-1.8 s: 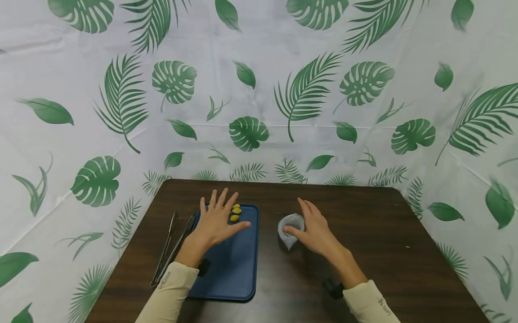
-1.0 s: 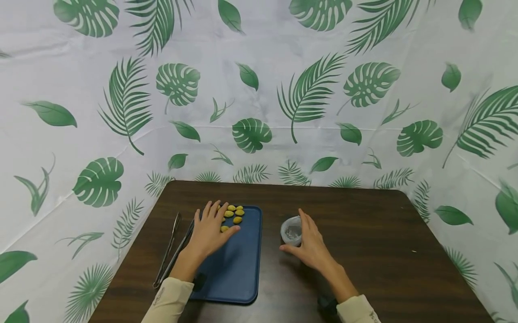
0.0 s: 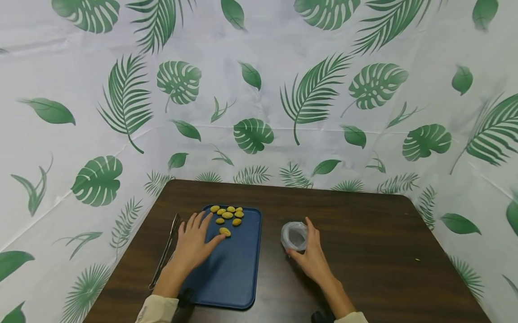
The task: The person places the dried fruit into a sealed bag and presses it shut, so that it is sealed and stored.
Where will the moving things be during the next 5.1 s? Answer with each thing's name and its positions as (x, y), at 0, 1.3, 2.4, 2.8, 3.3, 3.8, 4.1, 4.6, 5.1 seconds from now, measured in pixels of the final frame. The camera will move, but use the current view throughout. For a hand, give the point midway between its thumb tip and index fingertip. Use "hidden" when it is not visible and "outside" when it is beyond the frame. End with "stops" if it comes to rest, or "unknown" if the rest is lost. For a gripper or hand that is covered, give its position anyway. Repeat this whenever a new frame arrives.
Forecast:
metal tongs: (168, 250) (168, 250) (171, 246) (170, 245) (167, 243) (169, 242) (169, 246) (175, 248) (180, 246)
left hand: (220, 224) (197, 231) (178, 236) (176, 237) (173, 235) (177, 234) (178, 236) (186, 237) (192, 239)

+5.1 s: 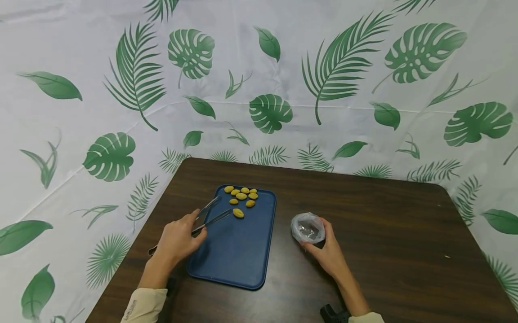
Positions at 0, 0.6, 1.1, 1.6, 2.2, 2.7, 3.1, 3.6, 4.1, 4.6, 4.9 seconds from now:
metal tongs: (193, 226) (200, 225) (204, 224) (206, 226) (207, 230) (210, 231) (215, 231) (220, 232) (229, 233) (242, 234) (246, 234)
yellow dried fruit: (238, 214) (238, 214) (238, 214) (238, 214) (238, 213) (242, 212) (248, 210) (255, 210) (264, 212) (278, 216) (283, 219)
left hand: (204, 219) (212, 220) (216, 219) (220, 222) (219, 224) (223, 225) (229, 225) (235, 226) (244, 226) (257, 230) (261, 231)

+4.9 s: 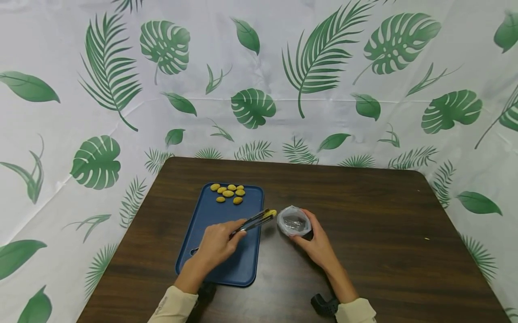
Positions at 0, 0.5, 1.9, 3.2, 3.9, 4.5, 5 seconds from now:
metal tongs: (234, 231) (239, 230) (256, 230) (226, 222) (217, 219) stops
yellow dried fruit: (271, 214) (276, 214) (291, 217) (289, 224) stops
left hand: (249, 228) (254, 227) (270, 229) (238, 214) (229, 210) stops

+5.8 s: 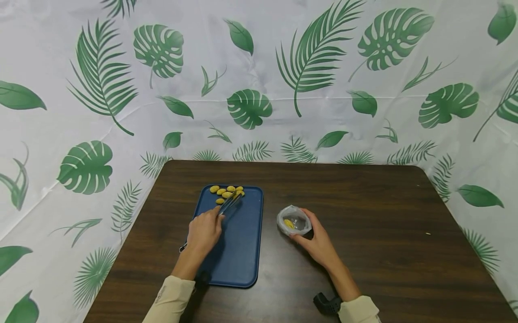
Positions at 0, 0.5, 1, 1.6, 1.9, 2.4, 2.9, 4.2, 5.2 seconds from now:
metal tongs: (213, 219) (213, 218) (215, 218) (219, 220) (222, 220) (231, 223) (237, 223) (254, 229) (257, 229)
dark yellow dried fruit: (239, 192) (239, 191) (242, 192) (250, 193) (255, 195) (264, 198) (269, 201) (286, 211) (287, 218)
left hand: (226, 211) (227, 209) (229, 209) (235, 211) (238, 212) (246, 214) (253, 217) (269, 223) (272, 226)

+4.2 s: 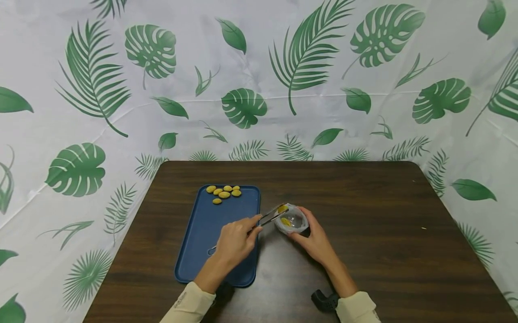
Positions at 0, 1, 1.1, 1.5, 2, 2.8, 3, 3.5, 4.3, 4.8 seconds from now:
metal tongs: (251, 228) (254, 227) (253, 227) (243, 226) (229, 223) (213, 220) (208, 221) (203, 222) (196, 220) (195, 221)
dark yellow dried fruit: (282, 209) (284, 216) (290, 221) stops
left hand: (266, 222) (268, 224) (268, 224) (259, 221) (245, 215) (227, 211) (223, 211) (217, 211) (208, 209) (206, 211)

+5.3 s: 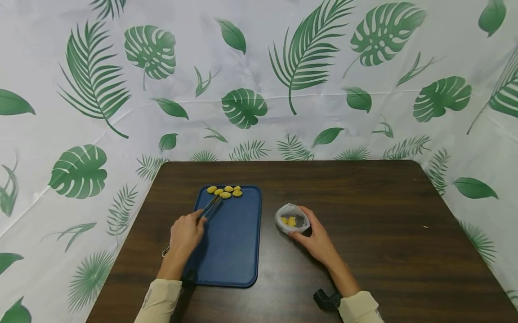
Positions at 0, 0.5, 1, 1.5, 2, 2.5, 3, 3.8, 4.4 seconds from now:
metal tongs: (195, 223) (196, 223) (196, 223) (201, 223) (206, 224) (212, 226) (216, 227) (223, 228) (231, 230)
small yellow dried fruit: (218, 200) (219, 198) (223, 197) (227, 196) (234, 198) (241, 200) (247, 201) (255, 202) (264, 206)
left hand: (206, 213) (208, 214) (209, 213) (215, 214) (221, 215) (226, 216) (232, 218) (239, 219) (247, 221)

